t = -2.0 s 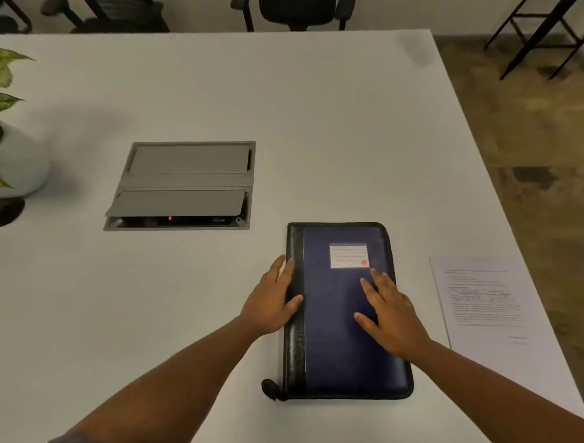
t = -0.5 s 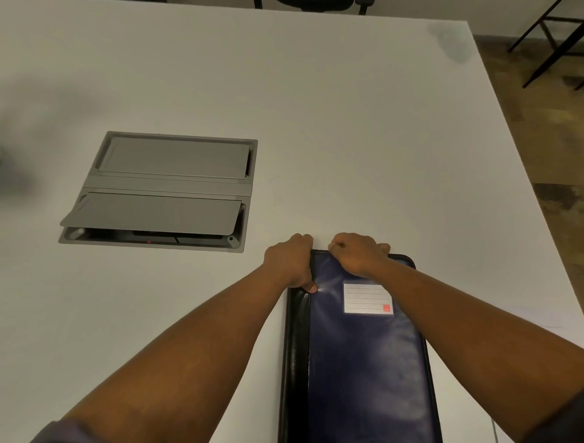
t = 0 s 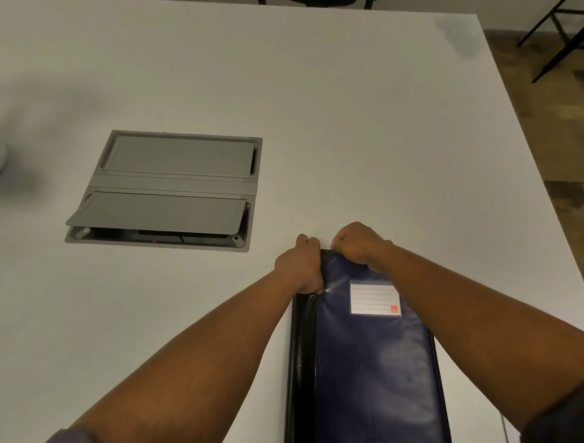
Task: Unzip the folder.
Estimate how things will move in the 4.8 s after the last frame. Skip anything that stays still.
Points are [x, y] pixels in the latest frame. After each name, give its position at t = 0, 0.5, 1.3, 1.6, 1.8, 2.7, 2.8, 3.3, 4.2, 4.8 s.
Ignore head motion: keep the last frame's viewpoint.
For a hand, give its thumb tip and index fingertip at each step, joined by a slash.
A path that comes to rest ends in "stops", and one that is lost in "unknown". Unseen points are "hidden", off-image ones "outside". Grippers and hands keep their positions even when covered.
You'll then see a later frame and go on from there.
navy blue zippered folder: [365, 352] [365, 352] [367, 353] [373, 359] [379, 366] [376, 365] [376, 366] [377, 372] [382, 380] [378, 379]
left hand: [319, 292]/[314, 252] [320, 294]/[316, 253] [322, 292]/[314, 250] [365, 290]/[351, 244] [428, 306]/[387, 259] [447, 304]/[385, 252] [447, 303]/[386, 252] [447, 306]/[386, 254] [462, 392]/[405, 314] [456, 380]/[396, 309]
right hand: [342, 250]/[335, 253] [332, 249]/[330, 252] [425, 266]/[426, 265] [428, 265]/[421, 265] [432, 267]/[420, 265] [440, 285]/[430, 285] [445, 301]/[438, 304] [471, 407]/[455, 404] [455, 404]/[445, 400] outside

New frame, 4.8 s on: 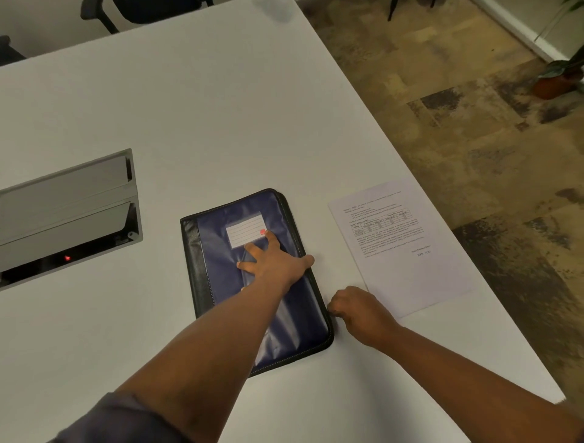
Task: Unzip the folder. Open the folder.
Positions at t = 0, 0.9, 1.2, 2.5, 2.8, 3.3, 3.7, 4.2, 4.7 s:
left hand: [314, 258]/[266, 231] [301, 366]/[302, 296] [293, 359]/[302, 302] [233, 386]/[246, 323] [232, 385]/[245, 324] [236, 384]/[248, 325] [235, 373]/[245, 326] [236, 374]/[204, 316] [239, 382]/[207, 327]
right hand: [334, 312]/[326, 310] [339, 343]/[335, 352] [335, 350]/[330, 350] [257, 389]/[259, 390] [226, 403]/[227, 403] [209, 420]/[212, 412] [261, 363]/[258, 362] [303, 311]/[314, 297] [304, 305]/[320, 294]

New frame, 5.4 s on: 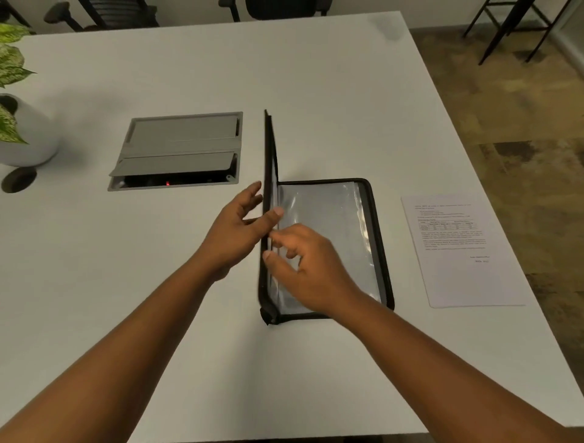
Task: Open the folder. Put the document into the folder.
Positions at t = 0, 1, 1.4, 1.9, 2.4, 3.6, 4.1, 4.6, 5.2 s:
navy blue zippered folder: [306, 242] [277, 250] [284, 257] stops
printed white paper document: [458, 248] [458, 248] [458, 248] [458, 248] [458, 248] [463, 247] [460, 247] [451, 237] [350, 213]
left hand: [278, 208]/[264, 183] [218, 272]/[175, 234] [226, 281]/[198, 249] [229, 284]/[203, 254] [308, 269]/[302, 243] [439, 256]/[438, 251] [437, 242]/[430, 242] [428, 233]/[426, 224] [317, 211]/[319, 199]
right hand: [268, 250]/[264, 235] [340, 299]/[354, 261] [350, 304]/[361, 265] [351, 305]/[363, 266] [428, 288]/[442, 270] [452, 291]/[466, 265] [451, 292]/[467, 264] [461, 272]/[483, 251] [389, 224]/[385, 215]

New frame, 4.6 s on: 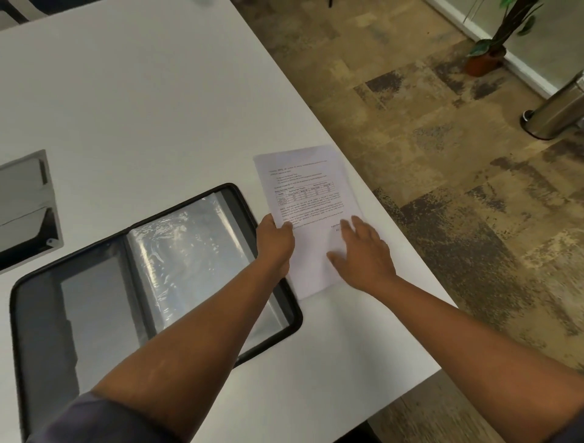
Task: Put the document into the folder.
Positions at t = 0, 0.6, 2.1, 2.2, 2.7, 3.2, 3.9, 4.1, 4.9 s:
printed white paper document: [312, 217] [184, 243] [203, 133] [203, 130] [182, 117] [121, 111] [161, 145] [164, 149] [168, 155]
left hand: [287, 223]/[284, 213] [136, 260]/[138, 243] [166, 231]/[166, 217] [167, 237]/[169, 222] [160, 244]/[165, 235] [166, 239]/[165, 223] [142, 213]/[128, 198] [120, 206]/[119, 200] [135, 218]/[133, 215]
right hand: [330, 252]/[345, 219] [225, 242]/[221, 231] [224, 163]/[219, 154] [222, 161]/[218, 152] [201, 145]/[195, 135] [155, 143]/[144, 132] [185, 162]/[172, 153] [190, 164]/[178, 153] [196, 165]/[184, 156]

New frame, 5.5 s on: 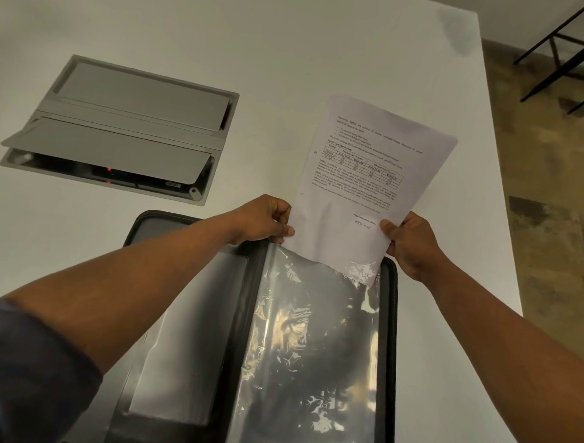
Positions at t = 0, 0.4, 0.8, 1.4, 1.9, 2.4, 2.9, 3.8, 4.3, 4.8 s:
printed white paper document: [361, 187] [353, 193] [342, 204] [324, 241] [324, 249] [321, 258] [320, 273] [320, 298] [318, 302] [316, 318]
left hand: [290, 234]/[282, 230] [285, 241]/[288, 225] [284, 267]/[279, 193] [287, 269]/[286, 202] [287, 266]/[288, 201] [286, 267]/[282, 199] [288, 268]/[278, 194] [288, 267]/[279, 196] [288, 267]/[281, 198] [288, 268]/[285, 204]
right hand: [380, 222]/[379, 207] [379, 223]/[377, 209] [372, 227]/[365, 213] [360, 240]/[353, 233] [368, 243]/[362, 232] [367, 232]/[362, 230] [364, 249]/[362, 239] [365, 246]/[360, 233] [369, 235]/[360, 229] [360, 254]/[350, 252]

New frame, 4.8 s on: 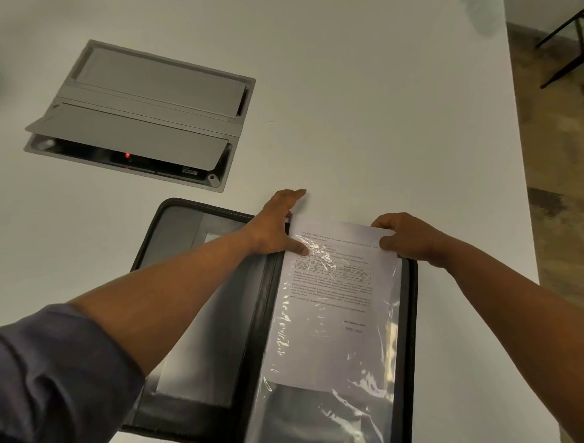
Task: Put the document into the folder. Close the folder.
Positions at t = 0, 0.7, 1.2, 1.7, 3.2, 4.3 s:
printed white paper document: [336, 303] [331, 329] [327, 340] [327, 345] [326, 358] [326, 358]
left hand: [307, 255]/[304, 191] [307, 253]/[306, 196] [306, 252]/[306, 199] [307, 252]/[307, 202] [310, 254]/[295, 214] [247, 401]/[247, 325]
right hand: [380, 242]/[370, 239] [364, 253]/[352, 256] [346, 249]/[337, 254] [335, 255]/[328, 252] [350, 294]/[365, 256] [318, 375]/[336, 324]

